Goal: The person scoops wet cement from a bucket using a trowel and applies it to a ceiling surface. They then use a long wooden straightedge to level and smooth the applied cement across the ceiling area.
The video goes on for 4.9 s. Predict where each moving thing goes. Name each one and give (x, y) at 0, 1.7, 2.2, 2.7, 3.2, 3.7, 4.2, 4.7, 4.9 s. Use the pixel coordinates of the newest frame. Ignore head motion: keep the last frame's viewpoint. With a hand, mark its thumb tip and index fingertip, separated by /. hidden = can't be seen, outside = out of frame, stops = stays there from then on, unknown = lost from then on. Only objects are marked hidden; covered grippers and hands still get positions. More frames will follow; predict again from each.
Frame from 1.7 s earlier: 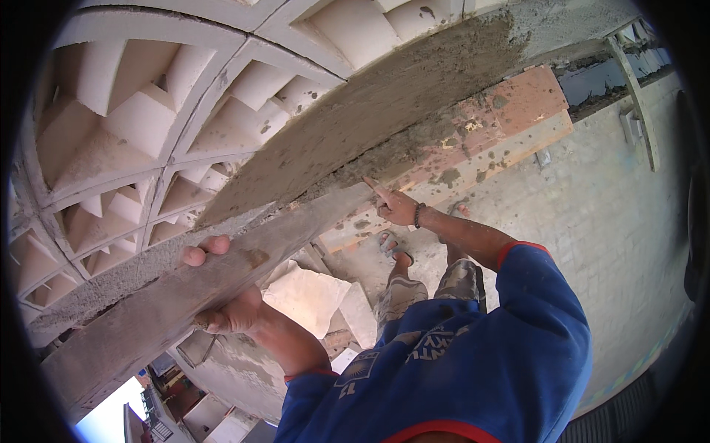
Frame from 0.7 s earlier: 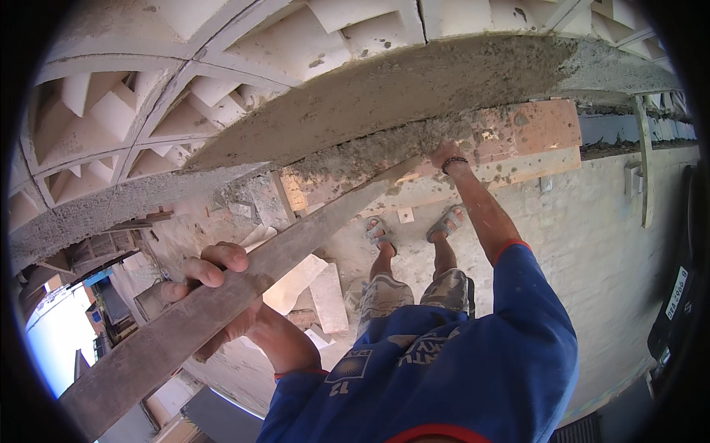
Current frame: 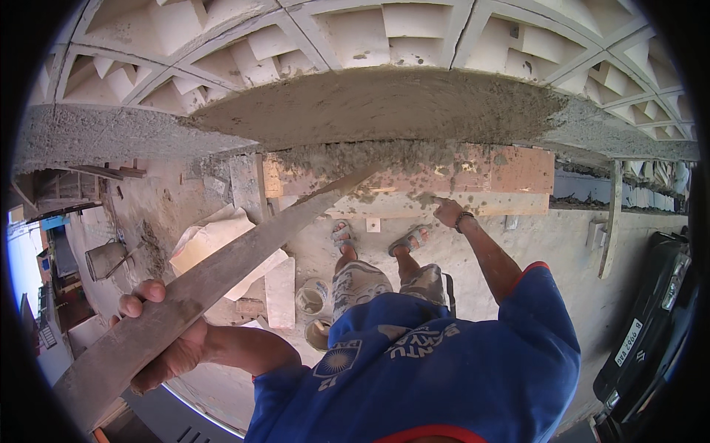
long wooden straightedge: (235, 261) (175, 282) (183, 294) (219, 272) (240, 259) (215, 315) (228, 317) (275, 264) (280, 259)
wooden-handled trowel: (319, 329) (319, 329) (319, 329) (317, 330) (315, 331) (358, 292) (310, 271) (381, 192) (398, 178)
left hand: (146, 394)/(112, 321) (197, 296)/(194, 277) (175, 331)/(165, 309) unknown
right hand: (437, 213)/(432, 198) (394, 248)/(395, 229) (338, 316)/(338, 312) (321, 330)/(321, 329) (317, 332)/(319, 331) (365, 313)/(371, 302) (339, 298)/(335, 278) (389, 211)/(391, 200) (397, 197)/(400, 190)

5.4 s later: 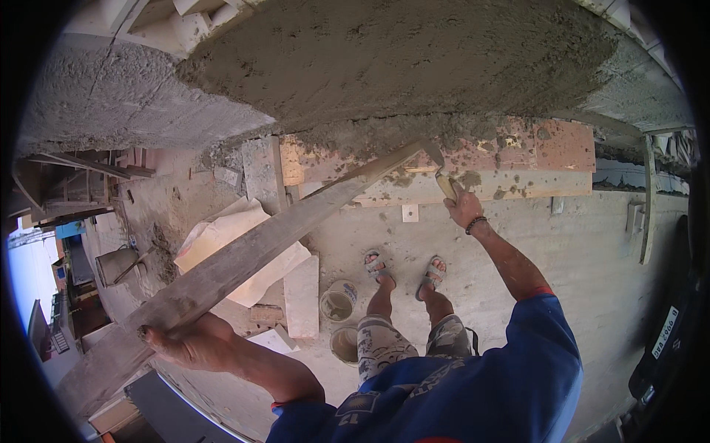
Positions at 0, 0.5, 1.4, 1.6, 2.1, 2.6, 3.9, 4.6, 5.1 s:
long wooden straightedge: (250, 253) (270, 218) (249, 215) (236, 218) (250, 235) (305, 226) (275, 190) (271, 187) (254, 145)
wooden-handled trowel: (438, 167) (417, 164) (438, 153) (444, 166) (370, 219) (427, 167) (421, 166) (472, 145) (478, 194)
left hand: (144, 331)/(132, 310) (111, 287)/(105, 282) (109, 278)/(101, 262) (113, 310)/(104, 249) (127, 301)/(110, 274) (103, 320)/(100, 304) (56, 281)/(73, 207) (71, 271)/(79, 196) (100, 220)/(125, 132)
right hand: (449, 202)/(452, 178) (430, 198)/(432, 178) (439, 190)/(448, 180) (448, 207)/(459, 191) (442, 266)/(429, 229) (447, 197)/(447, 182) (427, 202)/(430, 185) (452, 184)/(460, 180) (461, 228)/(471, 221)

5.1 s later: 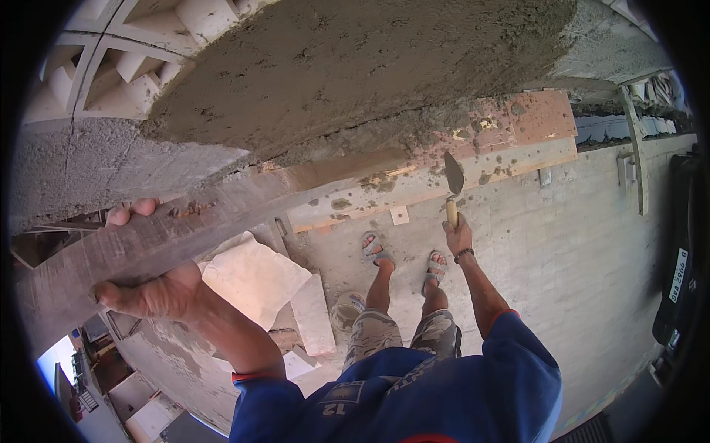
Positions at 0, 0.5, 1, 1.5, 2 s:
long wooden straightedge: (211, 217) (106, 402) (83, 336) (68, 278) (77, 221)
wooden-handled trowel: (454, 188) (481, 148) (448, 226) (470, 287) (459, 303)
right hand: (446, 224)/(455, 214) (483, 189)/(494, 180) (452, 257)/(459, 259) (458, 306)/(460, 311) (439, 325)/(444, 326)

